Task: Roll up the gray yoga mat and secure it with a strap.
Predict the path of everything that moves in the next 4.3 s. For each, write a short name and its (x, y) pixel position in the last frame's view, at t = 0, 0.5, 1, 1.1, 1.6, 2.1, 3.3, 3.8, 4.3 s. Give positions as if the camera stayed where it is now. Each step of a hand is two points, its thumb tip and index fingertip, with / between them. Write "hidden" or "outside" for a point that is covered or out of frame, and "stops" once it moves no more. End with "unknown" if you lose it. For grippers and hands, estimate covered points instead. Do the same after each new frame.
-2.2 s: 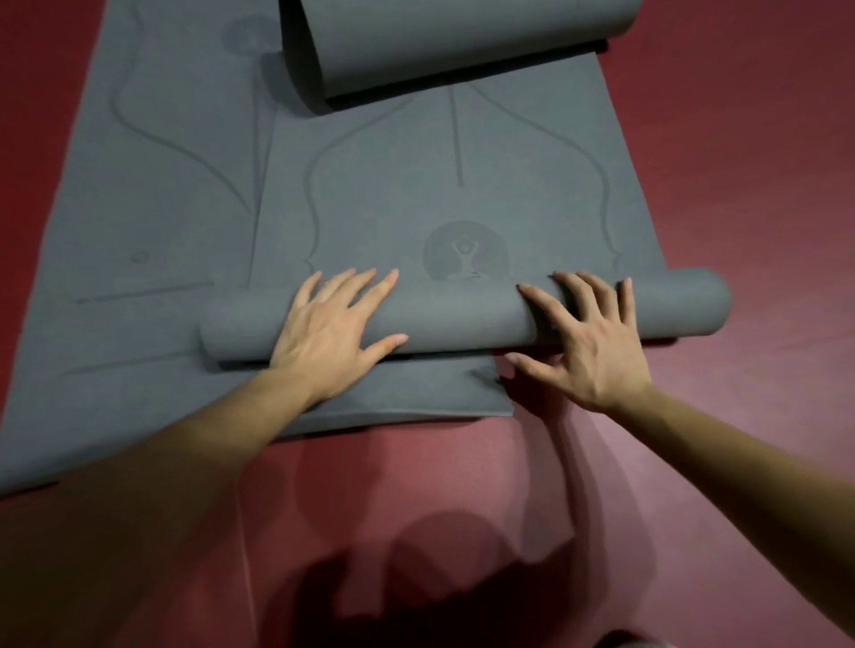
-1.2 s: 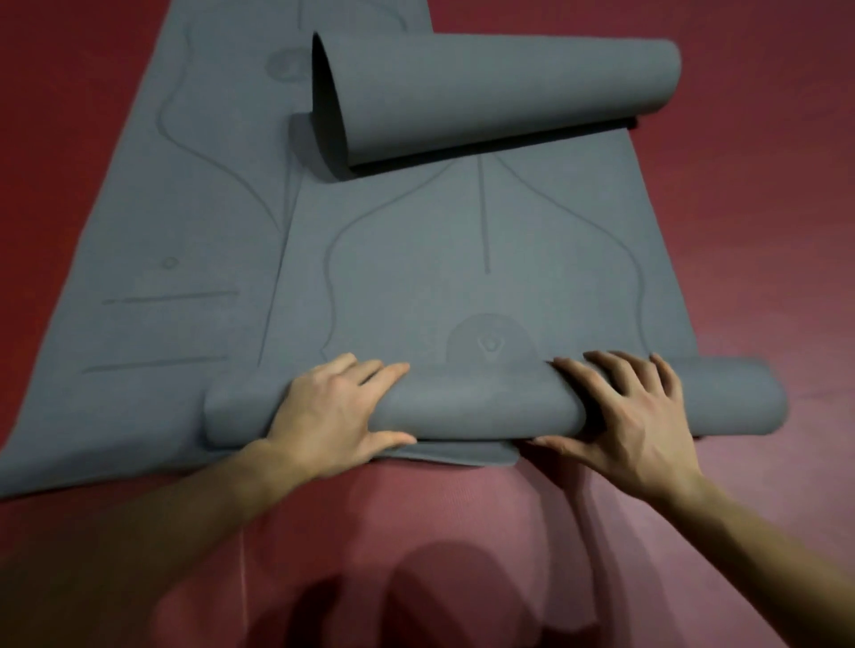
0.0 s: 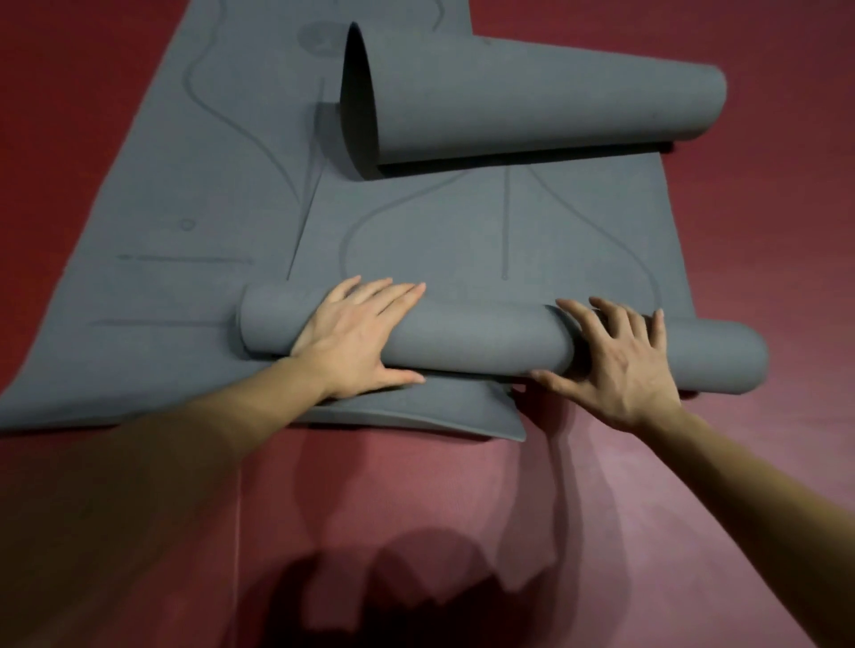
gray yoga mat: (502, 301) (505, 321) (502, 340) (502, 334) (502, 313) (505, 344) (505, 317) (507, 346) (496, 346)
left hand: (424, 376)/(413, 285) (409, 396)/(406, 312) (434, 393)/(424, 324) (443, 374)/(429, 309) (445, 380)/(438, 287) (437, 401)/(428, 325) (461, 360)/(445, 274) (441, 402)/(449, 309) (445, 391)/(439, 304)
right hand: (537, 368)/(567, 300) (536, 392)/(568, 328) (543, 386)/(564, 338) (545, 380)/(564, 333) (534, 349)/(558, 298) (549, 393)/(567, 340) (530, 360)/(544, 308) (534, 403)/(550, 337) (514, 383)/(532, 332)

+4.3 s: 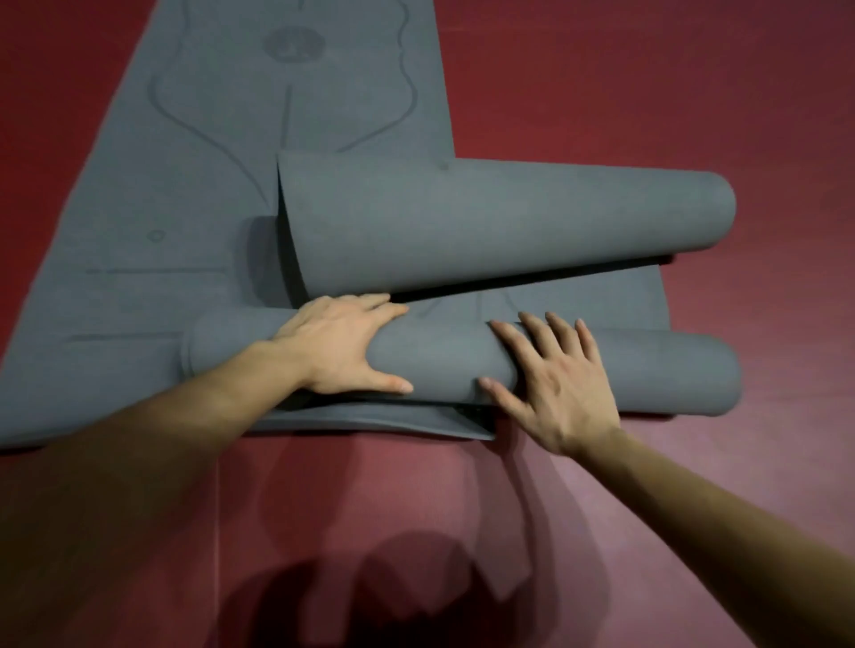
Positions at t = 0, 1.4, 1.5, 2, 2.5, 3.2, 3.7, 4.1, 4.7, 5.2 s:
gray yoga mat: (465, 341) (465, 368) (464, 369) (463, 336) (466, 316) (467, 346) (461, 349) (465, 328) (464, 347) (468, 356)
left hand: (415, 388)/(408, 303) (407, 415)/(392, 340) (418, 381)/(405, 323) (407, 333)/(388, 287) (436, 366)/(408, 270) (407, 413)/(405, 315) (428, 394)/(417, 294) (431, 362)/(407, 281) (402, 413)/(404, 316) (429, 386)/(419, 307)
right hand: (483, 376)/(500, 325) (473, 420)/(497, 359) (474, 419)/(498, 357) (474, 334)/(496, 296) (480, 317)/(494, 275) (491, 390)/(512, 327) (491, 361)/(506, 307) (487, 316)/(499, 271) (475, 379)/(504, 322) (476, 354)/(491, 303)

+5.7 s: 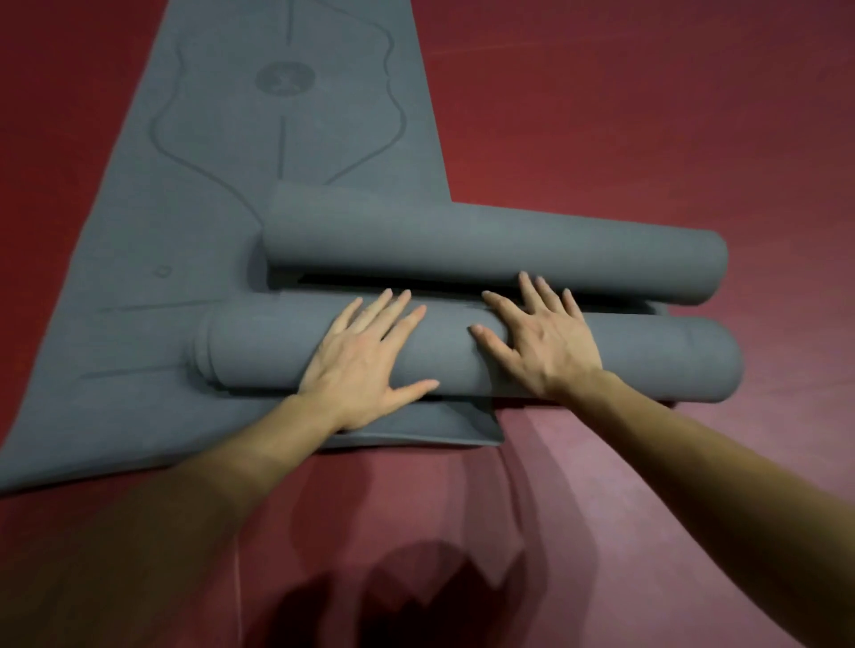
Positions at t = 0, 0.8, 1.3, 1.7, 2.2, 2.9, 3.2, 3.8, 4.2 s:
gray yoga mat: (468, 341) (465, 370) (462, 354) (460, 330) (456, 344) (454, 354) (454, 327) (452, 305) (448, 341)
left hand: (436, 379)/(416, 307) (418, 430)/(412, 334) (445, 358)/(429, 288) (436, 366)/(417, 282) (415, 405)/(410, 312) (428, 365)/(422, 285) (432, 353)/(420, 284) (432, 354)/(427, 256) (443, 393)/(424, 299)
right hand: (476, 328)/(486, 294) (476, 374)/(505, 323) (477, 362)/(490, 314) (470, 303)/(486, 259) (480, 378)/(502, 319) (476, 366)/(493, 308) (472, 302)/(487, 259) (462, 333)/(489, 263) (474, 396)/(494, 317)

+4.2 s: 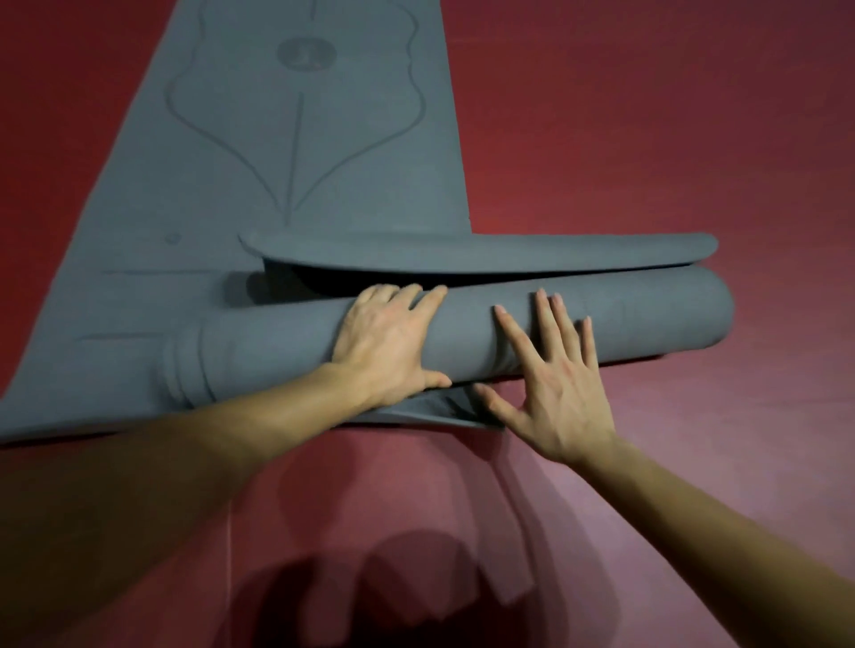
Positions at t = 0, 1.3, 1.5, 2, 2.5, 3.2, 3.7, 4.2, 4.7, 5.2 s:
gray yoga mat: (457, 327) (438, 261) (435, 244) (380, 279) (227, 377) (207, 424) (200, 419) (142, 400) hidden hidden
left hand: (448, 379)/(435, 284) (368, 326)/(376, 227) (347, 314)/(351, 206) (304, 364)/(254, 284) outside outside outside outside unknown
right hand: (479, 384)/(505, 306) (440, 317)/(458, 212) (426, 314)/(425, 216) (300, 394)/(253, 260) (191, 510)/(81, 408) (173, 554)/(70, 445) (173, 554)/(51, 449) outside unknown

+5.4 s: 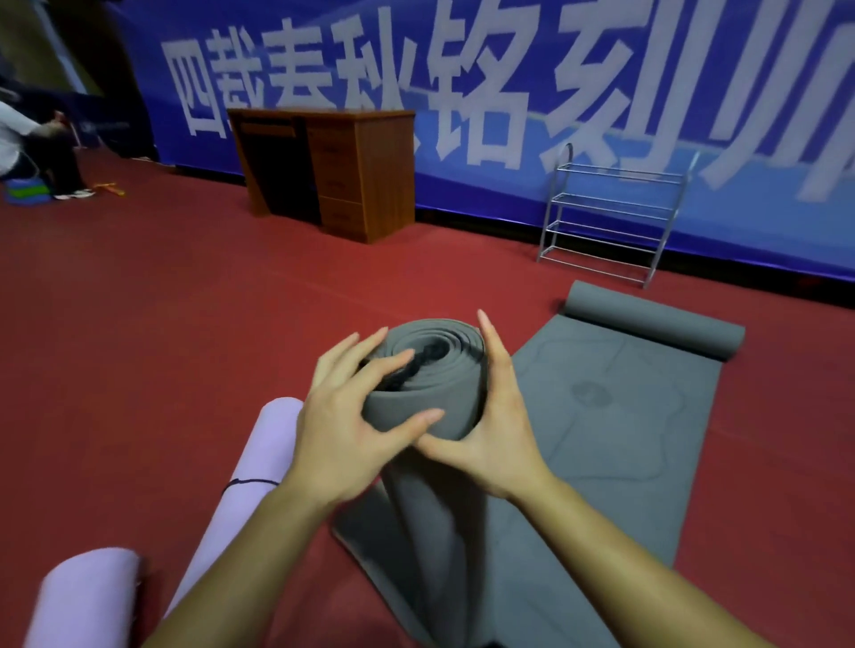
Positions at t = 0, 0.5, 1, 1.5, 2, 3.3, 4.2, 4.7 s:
gray yoga mat: (437, 481) (471, 477) (498, 483) (492, 485) (485, 480) (460, 472) (471, 469) (484, 460)
black elastic strap: (412, 366) (476, 360) (497, 387) (507, 379) (500, 373) (469, 365) (472, 453) (479, 486)
left hand: (434, 409)/(411, 349) (487, 395)/(482, 372) (485, 397)/(490, 368) (493, 384)/(483, 369) (497, 369)/(508, 354) (402, 345)/(411, 340) (436, 365)/(441, 379) (429, 431)/(424, 442)
right hand: (410, 431)/(474, 318) (498, 390)/(482, 347) (498, 394)/(484, 365) (529, 360)/(502, 372) (513, 377)/(506, 360) (535, 355)/(522, 346) (513, 383)/(536, 372) (561, 405)/(520, 416)

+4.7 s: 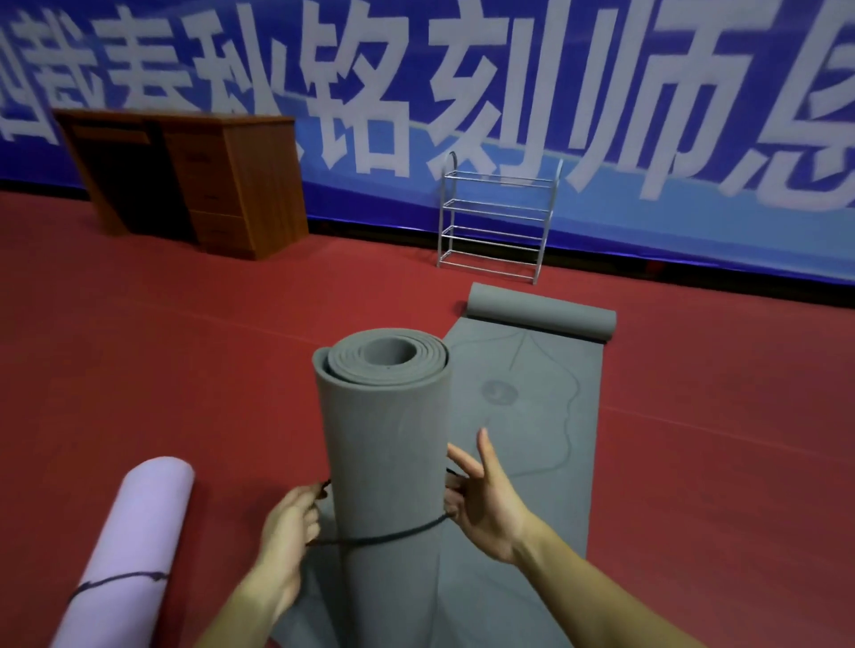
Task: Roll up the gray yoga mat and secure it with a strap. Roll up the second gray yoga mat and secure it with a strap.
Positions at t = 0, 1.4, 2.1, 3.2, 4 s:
gray yoga mat: (389, 508) (216, 596) outside outside outside
gray yoga mat: (505, 428) (505, 428) (505, 428) (461, 627) outside
black elastic strap: (386, 537) outside (553, 641) outside outside
left hand: (328, 479)/(324, 492) (246, 615)/(223, 570) (546, 607)/(518, 545) outside outside
right hand: (466, 426)/(428, 443) (190, 622)/(263, 467) (538, 584)/(602, 593) outside outside

